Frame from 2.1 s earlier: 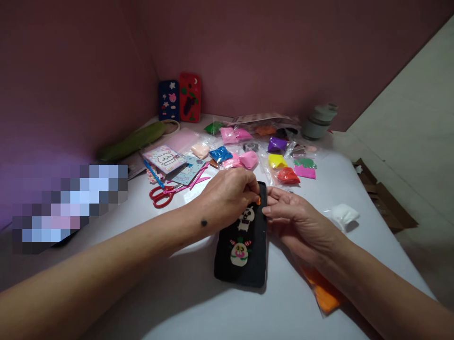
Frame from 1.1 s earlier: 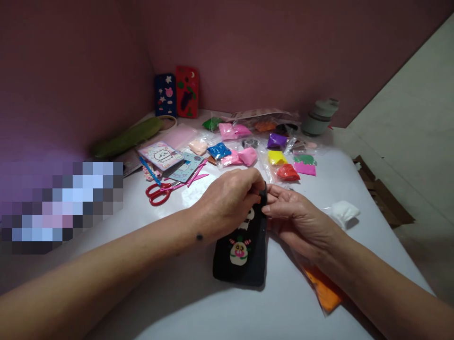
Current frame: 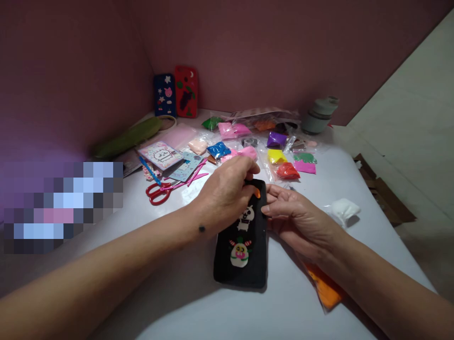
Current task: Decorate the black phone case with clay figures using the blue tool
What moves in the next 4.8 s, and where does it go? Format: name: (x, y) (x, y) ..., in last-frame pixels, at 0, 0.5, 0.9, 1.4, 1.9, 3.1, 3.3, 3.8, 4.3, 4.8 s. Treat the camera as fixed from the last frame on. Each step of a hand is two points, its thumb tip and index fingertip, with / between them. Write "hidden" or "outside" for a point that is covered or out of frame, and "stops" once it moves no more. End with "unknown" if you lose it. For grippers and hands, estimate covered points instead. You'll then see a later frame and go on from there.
black phone case with clay figures: (242, 236) (246, 245) (249, 250) (247, 251) (246, 253) (259, 243) (257, 247) (249, 252) (247, 254) (246, 256)
blue plastic sculpting tool: hidden hidden hidden hidden hidden hidden hidden (224, 173) (228, 184) (229, 184)
left hand: (244, 187)/(257, 178) (257, 192)/(256, 172) (257, 196)/(256, 180) (258, 200)/(257, 180) (259, 201)/(257, 182) (226, 202)/(230, 201) (222, 198)/(223, 195) (235, 173)/(227, 174) (233, 180)/(232, 184) (235, 185)/(234, 185)
right hand: (262, 213)/(258, 191) (256, 204)/(257, 196) (257, 208)/(260, 201) (255, 211)/(250, 201) (254, 211)/(248, 205) (269, 197)/(273, 192) (269, 197)/(275, 192) (263, 198)/(266, 198) (259, 200)/(245, 192) (258, 201)/(247, 197)

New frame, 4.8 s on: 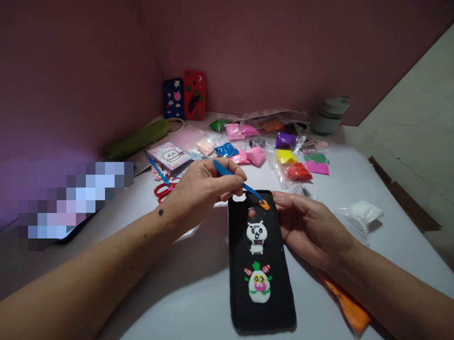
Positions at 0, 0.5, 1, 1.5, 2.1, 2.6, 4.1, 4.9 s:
left hand: (246, 184)/(245, 183) (246, 183)/(246, 184) (247, 179)/(252, 183) (248, 175)/(253, 192) (249, 185)/(251, 188) (248, 186)/(256, 188) (259, 191)/(251, 193) (258, 197)/(255, 197)
right hand: (271, 201)/(259, 197) (270, 203)/(254, 196) (270, 212)/(253, 197) (269, 213)/(248, 198) (269, 217)/(253, 196) (268, 216)/(252, 197) (269, 215)/(252, 195) (272, 219)/(253, 196)

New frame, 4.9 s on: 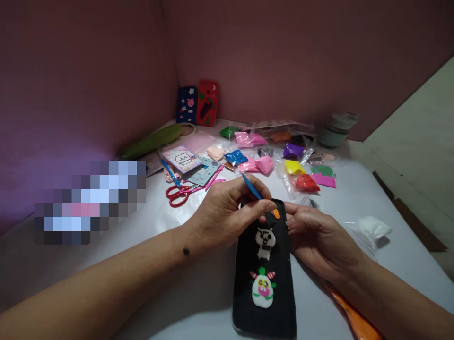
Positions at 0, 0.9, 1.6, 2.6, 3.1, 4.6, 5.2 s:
right hand: (285, 228)/(267, 204) (285, 228)/(268, 208) (285, 229)/(274, 215) (282, 228)/(268, 212) (283, 227)/(263, 206) (284, 226)/(275, 215) (282, 226)/(269, 211)

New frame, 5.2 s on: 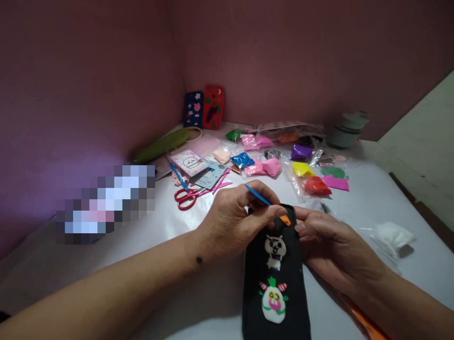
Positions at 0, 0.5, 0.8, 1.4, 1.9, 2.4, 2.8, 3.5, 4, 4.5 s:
blue plastic sculpting tool: (263, 199) (262, 205) (254, 195) (261, 206) (264, 209) stops
left hand: (284, 210)/(278, 210) (289, 213)/(284, 217) (276, 199)/(276, 204) (278, 210)/(282, 214) (278, 214)/(282, 217) (279, 214)/(282, 217) (278, 213)/(281, 215) (278, 215)/(281, 217) (278, 216)/(283, 220) (275, 216)/(286, 218)
right hand: (291, 231)/(278, 215) (290, 223)/(283, 212) (289, 221)/(284, 212) (289, 220)/(286, 214) (289, 221)/(286, 214) (289, 221)/(287, 214) (290, 220)/(287, 215) (292, 221)/(290, 213) (295, 224)/(290, 213) (297, 225)/(294, 213)

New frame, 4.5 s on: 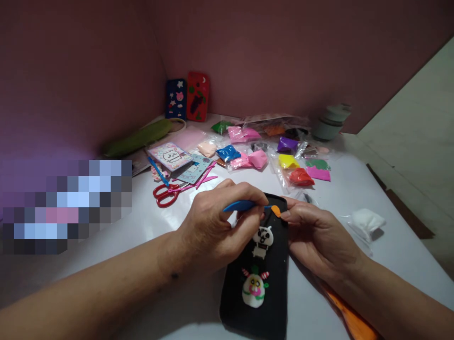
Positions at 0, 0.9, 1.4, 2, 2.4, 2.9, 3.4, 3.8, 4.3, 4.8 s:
black phone case with clay figures: (257, 264) (273, 274) (279, 278) stops
blue plastic sculpting tool: (245, 205) (243, 192) (247, 198) (245, 196) (246, 194) (245, 194) (245, 193) (244, 191) (244, 188) (234, 175)
left hand: (257, 209)/(268, 212) (263, 207)/(268, 215) (264, 211)/(272, 219) (265, 210)/(267, 218) (265, 209)/(268, 217) (264, 209)/(266, 217) (262, 207)/(265, 220) (264, 205)/(266, 213) (262, 197)/(260, 207) (255, 179)/(248, 189)
right hand: (280, 218)/(277, 205) (278, 219)/(277, 210) (274, 214)/(284, 217) (274, 211)/(279, 216) (273, 211)/(275, 215) (274, 210)/(274, 214) (274, 211)/(267, 213) (284, 230)/(263, 219) (276, 230)/(263, 214) (266, 227)/(260, 222)

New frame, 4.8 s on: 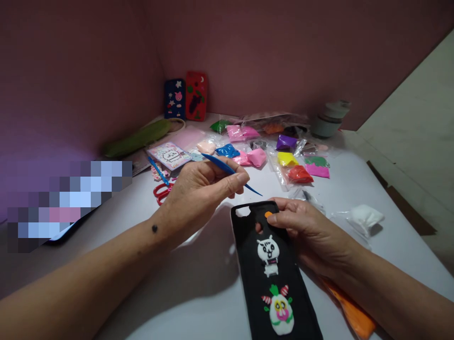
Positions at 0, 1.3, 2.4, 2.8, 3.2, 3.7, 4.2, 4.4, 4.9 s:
black phone case with clay figures: (274, 273) (272, 275) (271, 276) (271, 276) (271, 275) (263, 268) (260, 259) stops
blue plastic sculpting tool: (231, 172) (242, 189) (242, 188) (242, 188) (241, 189) (247, 196) (242, 189) stops
left hand: (253, 176)/(246, 186) (261, 201)/(258, 213) (263, 201)/(258, 209) (265, 202)/(259, 211) (264, 199)/(260, 209) (267, 200)/(266, 209) (259, 193)/(259, 203) stops
right hand: (264, 223)/(258, 218) (272, 219)/(258, 215) (269, 224)/(254, 216) (270, 222)/(260, 219) (270, 222)/(259, 217) (272, 215)/(264, 204) (270, 212)/(261, 204) stops

